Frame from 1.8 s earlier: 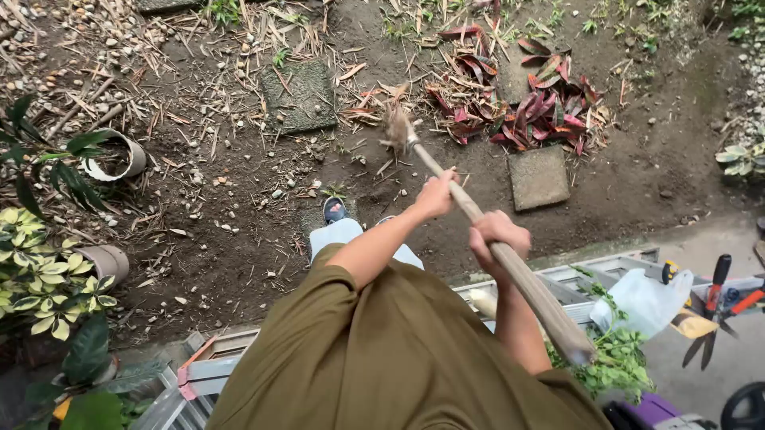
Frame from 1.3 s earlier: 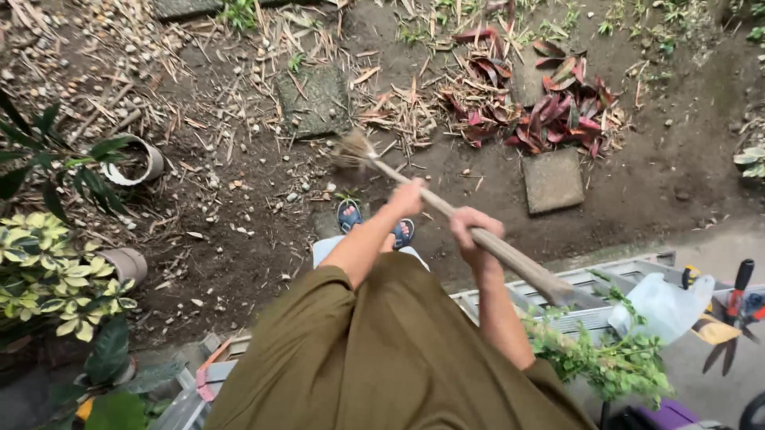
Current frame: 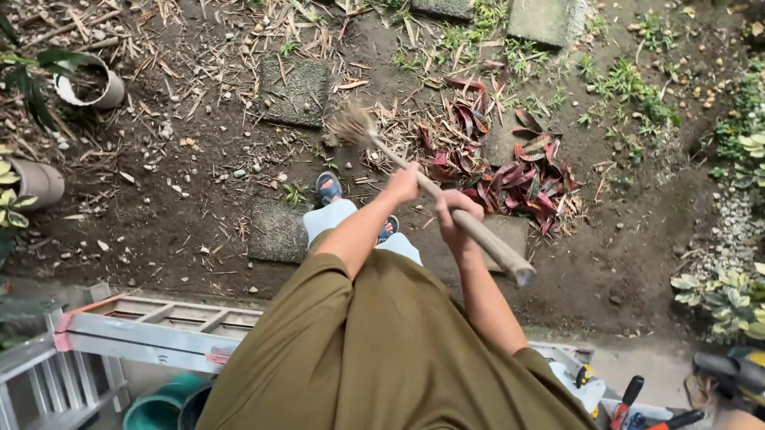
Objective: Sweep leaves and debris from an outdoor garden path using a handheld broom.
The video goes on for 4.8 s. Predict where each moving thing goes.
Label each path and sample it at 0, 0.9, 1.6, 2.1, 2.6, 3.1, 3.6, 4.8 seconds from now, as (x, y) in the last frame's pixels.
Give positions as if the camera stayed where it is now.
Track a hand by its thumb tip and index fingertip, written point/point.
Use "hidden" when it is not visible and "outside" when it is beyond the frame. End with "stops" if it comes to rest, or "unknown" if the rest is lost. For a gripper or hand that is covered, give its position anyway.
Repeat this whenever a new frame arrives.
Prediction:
wooden-handled broom: (426, 183) (435, 195) (450, 215) (473, 217) (388, 187) (310, 194) (236, 164) (401, 222)
left hand: (426, 186)/(421, 172) (425, 193)/(420, 174) (450, 216)/(445, 202) (474, 214)/(470, 203) (378, 187)/(373, 170) (326, 195)/(320, 185) (264, 168)/(260, 161) (409, 218)/(412, 206)
right hand: (445, 197)/(444, 204) (462, 210)/(466, 222) (468, 237)/(477, 252) (492, 231)/(495, 243) (415, 201)/(416, 214) (282, 187)/(289, 193) (183, 149)/(192, 161) (373, 237)/(378, 244)

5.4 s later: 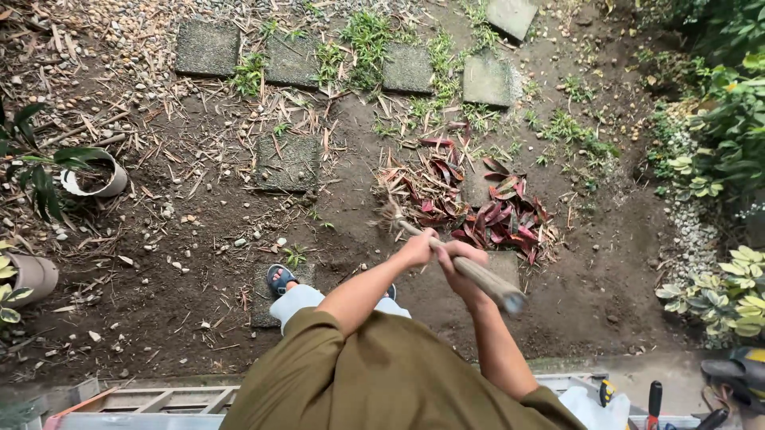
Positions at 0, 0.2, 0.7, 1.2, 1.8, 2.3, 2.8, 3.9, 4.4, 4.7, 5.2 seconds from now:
wooden-handled broom: (442, 248) (431, 242) (230, 227) (206, 182) (210, 87) (221, 32) (147, 46) (22, 58) (43, 53) (88, 58) (148, 68)
left hand: (441, 251)/(436, 239) (429, 240)/(427, 232) (249, 237)/(235, 226) (233, 183)/(222, 185) (228, 110)/(219, 108) (241, 63)/(235, 60) (157, 53)/(145, 52) (61, 72)/(55, 74) (66, 64)/(80, 68) (140, 83)/(134, 79) (192, 87)/(187, 87)
right hand: (438, 249)/(437, 249) (432, 251)/(435, 259) (212, 232)/(216, 227) (172, 181)/(176, 174) (187, 61)/(187, 58) outside (143, 32)/(151, 32) outside outside (26, 30)/(24, 23) (85, 39)/(89, 38)

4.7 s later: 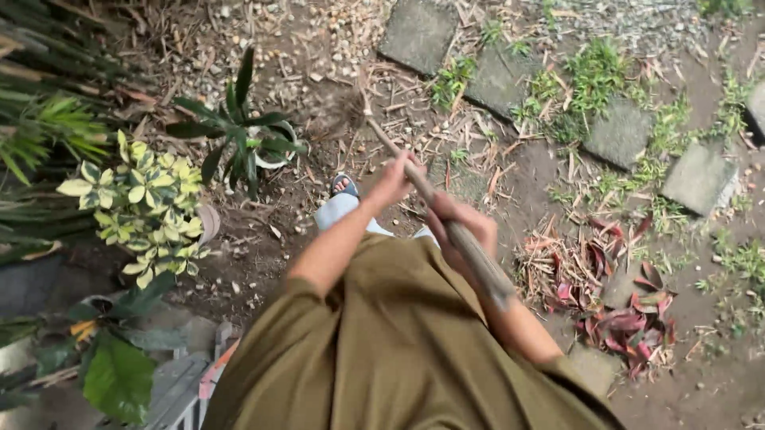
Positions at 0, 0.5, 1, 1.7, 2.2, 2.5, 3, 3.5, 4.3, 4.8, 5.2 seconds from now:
wooden-handled broom: (418, 180) (471, 211) (466, 195) (518, 251) (518, 244) (503, 230) (553, 250) (576, 254) (601, 269) (624, 285) (564, 295)
left hand: (422, 173)/(416, 165) (470, 195)/(460, 187) (464, 187)/(459, 180) (507, 229)/(495, 215) (496, 207)/(500, 213) (494, 216)/(488, 199) (538, 233)/(529, 223) (562, 244)/(555, 233) (576, 249)/(567, 238) (584, 260)/(582, 254) (530, 272)/(522, 264)
right hand: (430, 214)/(432, 208) (484, 246)/(490, 248) (478, 218)/(483, 215) (544, 308)/(555, 306) (539, 284)/(543, 280) (525, 275)/(531, 271) (581, 280)/(586, 280) (604, 276)/(615, 275) (638, 313)/(645, 309) (673, 329)/(685, 327) (627, 338)/(629, 331)

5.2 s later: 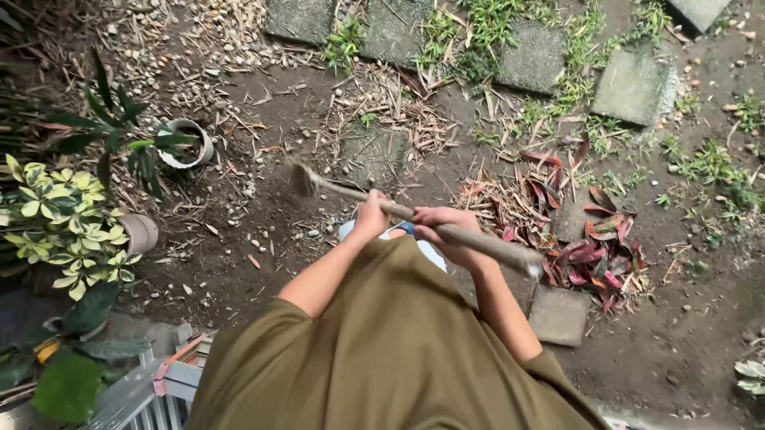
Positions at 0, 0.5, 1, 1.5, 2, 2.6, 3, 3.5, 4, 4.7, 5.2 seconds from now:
wooden-handled broom: (399, 211) (369, 197) (377, 155) (390, 150) (449, 194) (463, 201) (478, 208) (466, 207) (453, 192) (421, 190) (440, 164)
left hand: (395, 202)/(386, 195) (355, 170)/(365, 174) (381, 152)/(380, 143) (387, 147)/(389, 135) (443, 182)/(442, 171) (448, 168)/(454, 175) (463, 176)/(469, 182) (464, 186)/(456, 180) (446, 165)/(441, 160) (414, 169)/(407, 162) (435, 164)/(440, 153)
right hand: (416, 231)/(418, 224) (377, 236)/(382, 225) (371, 171)/(377, 165) (389, 168)/(394, 166) (458, 222)/(465, 219) (476, 231)/(483, 225) (490, 249)/(497, 247) (478, 248)/(483, 245) (461, 237)/(466, 234) (433, 233)/(441, 228) (435, 177)/(440, 174)

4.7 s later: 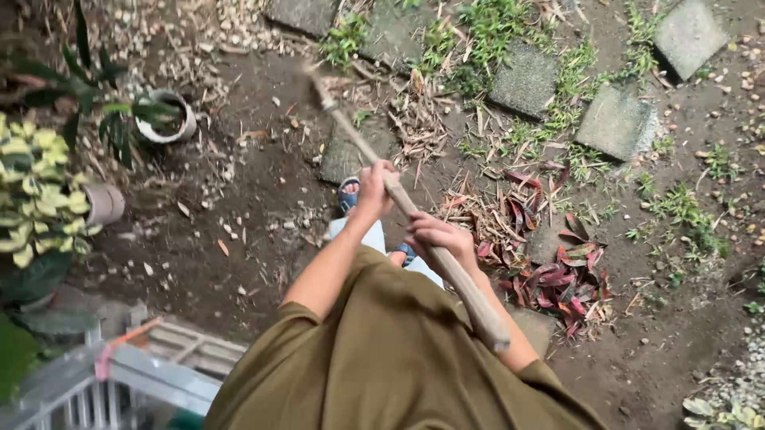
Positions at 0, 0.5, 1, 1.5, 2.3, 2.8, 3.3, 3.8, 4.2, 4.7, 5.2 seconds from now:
wooden-handled broom: (402, 198) (423, 174) (437, 194) (448, 218) (469, 259) (493, 310) (518, 314) (556, 304) (532, 272) (579, 338) (603, 401)
left hand: (398, 177)/(393, 170) (420, 175)/(426, 165) (429, 193)/(437, 184) (440, 216)/(450, 208) (463, 236)/(462, 227) (486, 284)/(487, 276) (511, 292)/(509, 281) (533, 291)/(536, 285) (520, 260)/(514, 251) (561, 308)/(549, 298) (584, 361)/(574, 352)
right hand: (407, 241)/(415, 237) (415, 185)/(420, 183) (426, 208)/(435, 206) (443, 233)/(452, 232) (471, 293)/(482, 288) (498, 358)/(505, 358) (527, 356)/(534, 360) (583, 342)/(591, 339) (555, 303)/(564, 301) (613, 392)/(617, 392) outside

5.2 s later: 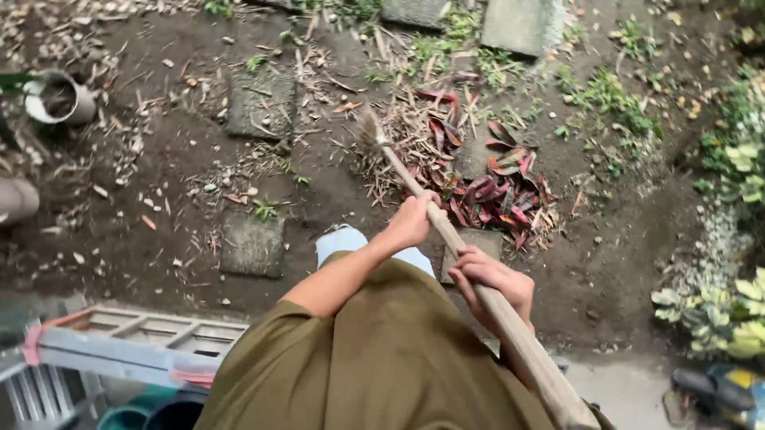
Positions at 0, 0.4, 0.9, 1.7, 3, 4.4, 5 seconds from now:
wooden-handled broom: (445, 227) (405, 194) (367, 216) (343, 124) (372, 105) (434, 103) (435, 47)
left hand: (446, 209)/(439, 204) (412, 191)/(406, 180) (372, 200)/(366, 194) (339, 103)/(348, 107) (379, 125)/(380, 120) (424, 122)/(436, 122) (427, 73)/(441, 66)
right hand: (453, 269)/(460, 268) (406, 213)/(409, 207) (367, 248)/(369, 243) (333, 143)/(338, 138) (356, 89)/(367, 85) (436, 79)/(443, 81) (425, 26)/(434, 25)

